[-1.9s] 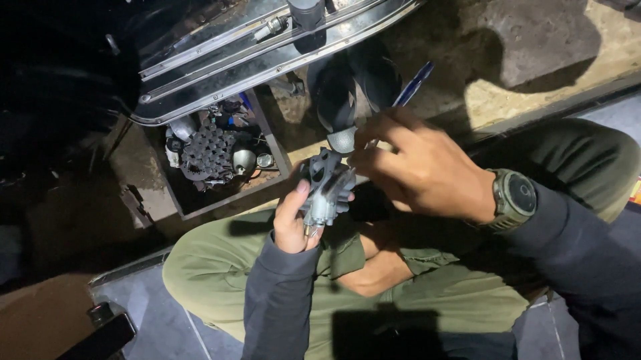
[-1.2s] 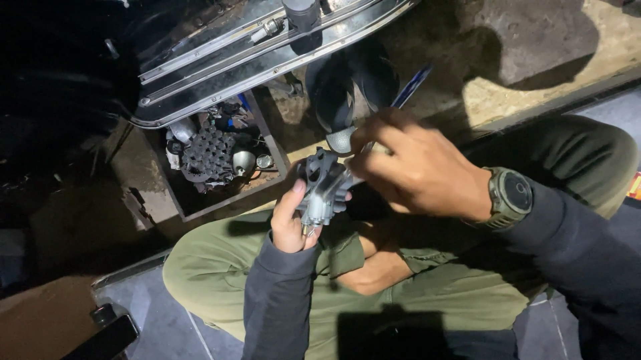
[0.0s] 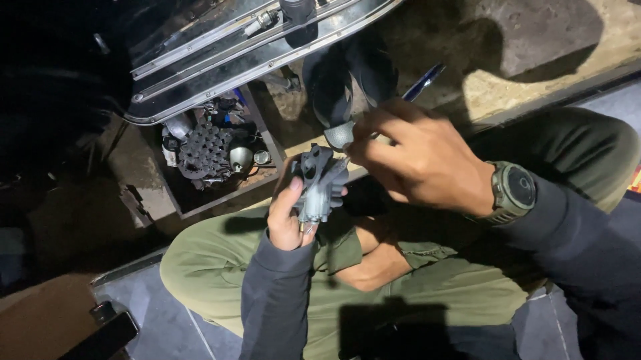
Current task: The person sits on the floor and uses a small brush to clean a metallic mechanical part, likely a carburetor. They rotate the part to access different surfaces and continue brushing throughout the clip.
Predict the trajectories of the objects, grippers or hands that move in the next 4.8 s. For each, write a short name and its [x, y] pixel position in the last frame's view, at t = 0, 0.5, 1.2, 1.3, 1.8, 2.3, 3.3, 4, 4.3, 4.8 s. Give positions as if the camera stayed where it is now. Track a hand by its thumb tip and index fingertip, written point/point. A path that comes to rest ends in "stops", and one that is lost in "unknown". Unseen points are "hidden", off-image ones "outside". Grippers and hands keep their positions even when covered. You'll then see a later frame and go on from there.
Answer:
small blue-handled brush: [389, 116] [380, 126] [385, 119] [387, 120] [377, 137] [380, 128] [382, 124] [380, 125] [382, 125] [372, 145]
right hand: [374, 168]/[356, 151] [374, 176]/[360, 161] [375, 174]/[362, 155] [378, 176]/[365, 160] [366, 187]/[355, 174] [376, 181]/[363, 164] [370, 184]/[353, 167] [373, 180]/[352, 163] [370, 178]/[350, 160] [360, 204]/[345, 191]

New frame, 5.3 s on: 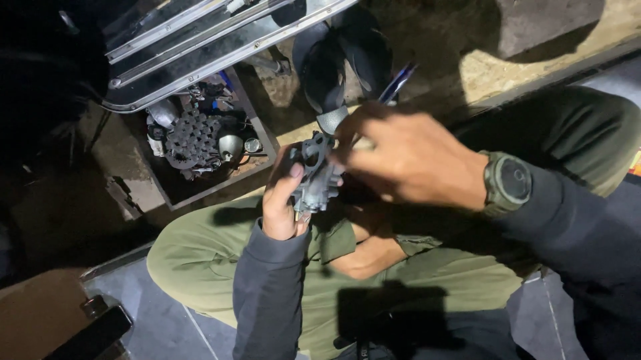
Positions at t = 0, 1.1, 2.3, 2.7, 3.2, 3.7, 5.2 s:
small blue-handled brush: [371, 118] [380, 108] [370, 126] [379, 117] [369, 137] [369, 154] [371, 162]
left hand: [296, 170]/[313, 146] [305, 170]/[302, 145] [296, 167]/[314, 141] [285, 170]/[320, 143] [286, 171]/[326, 149] [271, 167]/[316, 144] [268, 165]/[319, 157]
right hand: [358, 172]/[336, 159] [377, 164]/[350, 143] [355, 175]/[343, 162] [365, 161]/[353, 140] [353, 177]/[353, 164] [350, 181]/[360, 168] [352, 183]/[362, 174]

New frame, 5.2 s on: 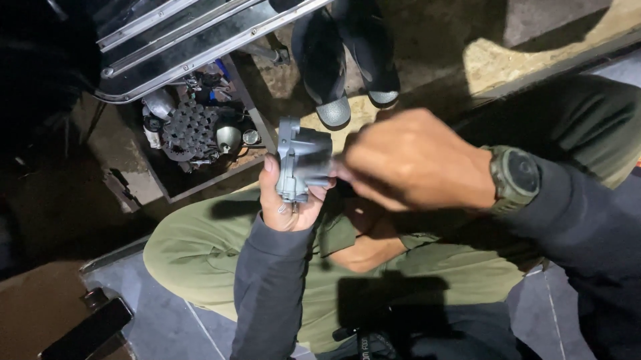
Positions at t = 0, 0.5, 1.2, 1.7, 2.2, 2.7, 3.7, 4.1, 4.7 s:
gray metal carburetor: [301, 160] [301, 163] [302, 162] [302, 163] [302, 163] [312, 168] [307, 167] stops
small blue-handled brush: [369, 156] [379, 143] [375, 156] [388, 146] [379, 160] [382, 153] [387, 147] [391, 151] [395, 148]
left hand: [263, 160]/[316, 150] [262, 162]/[308, 144] [265, 163]/[309, 145] [263, 162]/[305, 142] [267, 163]/[308, 142] [275, 167]/[320, 149] [278, 177]/[304, 132] stops
right hand: [349, 178]/[360, 168] [350, 159]/[360, 147] [344, 184]/[351, 171] [350, 157]/[352, 138] [342, 182]/[353, 169] [348, 166]/[369, 156] [350, 168]/[370, 153] [359, 171]/[369, 159] [362, 171]/[375, 158]

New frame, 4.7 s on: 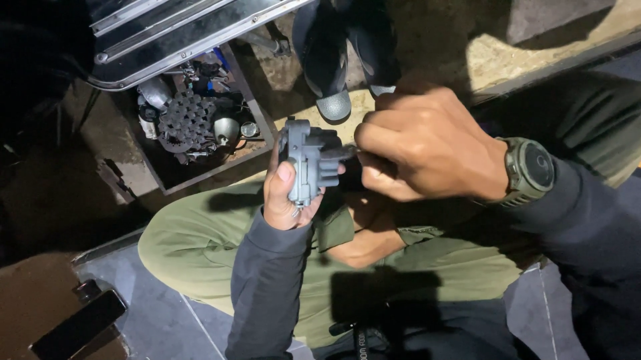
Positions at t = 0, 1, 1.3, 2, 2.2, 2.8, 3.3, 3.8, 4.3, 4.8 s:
small blue-handled brush: [403, 143] [400, 140] [390, 144] [391, 139] [405, 126] [383, 111] [371, 91] [367, 112] [379, 97] [363, 101]
left hand: [282, 168]/[305, 126] [287, 165]/[303, 124] [292, 165]/[308, 128] [301, 169]/[316, 131] [290, 167]/[305, 127] [277, 171]/[321, 148] [276, 169]/[330, 152] [282, 162]/[324, 137] [285, 154]/[321, 133] [285, 154]/[325, 141]
right hand: [368, 166]/[381, 152] [367, 162]/[375, 146] [358, 166]/[371, 154] [365, 164]/[369, 150] [377, 153]/[386, 140] [387, 155]/[365, 131] [388, 129]/[361, 104] [380, 152]/[356, 129] [378, 126]/[356, 108] [385, 154]/[349, 136]

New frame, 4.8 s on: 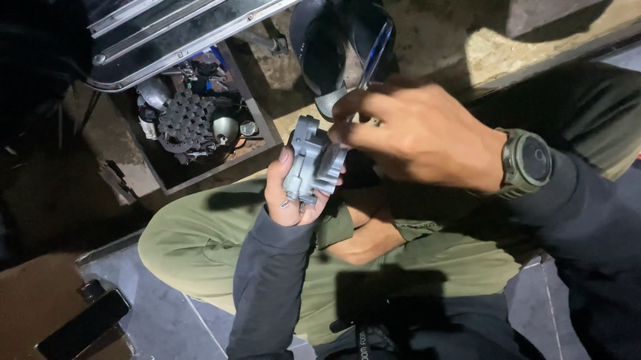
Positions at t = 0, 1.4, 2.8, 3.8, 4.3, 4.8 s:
gray metal carburetor: [314, 161] [312, 161] [309, 161] [306, 164] [303, 180] [315, 214]
small blue-handled brush: [359, 98] [364, 82] [375, 79] [374, 83] [374, 136] [394, 187]
left hand: [283, 153]/[322, 139] [282, 152]/[322, 138] [276, 150]/[318, 141] [272, 152]/[315, 140] [264, 169]/[312, 150] [277, 204]/[326, 178]
right hand: [381, 151]/[345, 134] [383, 144]/[349, 120] [392, 140]/[362, 115] [396, 137]/[358, 118] [384, 172]/[350, 169] [396, 205]/[376, 203]

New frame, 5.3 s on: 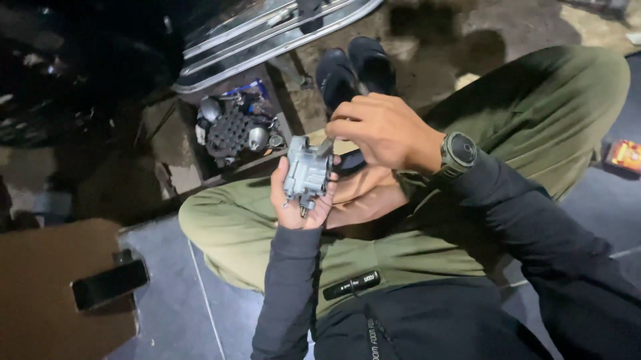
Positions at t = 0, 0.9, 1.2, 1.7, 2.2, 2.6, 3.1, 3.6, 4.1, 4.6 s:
gray metal carburetor: [306, 173] [301, 149] [301, 151] [300, 159] [304, 161] stops
small blue-handled brush: [348, 120] [351, 87] [345, 114] [347, 108] [343, 119] [347, 121] [350, 117] [344, 113] [350, 117] [347, 122]
left hand: [280, 158]/[316, 146] [279, 141]/[306, 133] [279, 147]/[301, 136] [270, 151]/[292, 140] [275, 153]/[297, 143] [272, 152]/[296, 142] [273, 151]/[297, 141] stops
right hand: [349, 143]/[332, 133] [343, 96]/[341, 91] [326, 130]/[325, 123] [326, 123]/[329, 117] [322, 141]/[322, 133] [328, 139]/[328, 134] [331, 134]/[329, 132] [324, 133]/[331, 125] [331, 133]/[337, 129] [328, 136]/[332, 134]

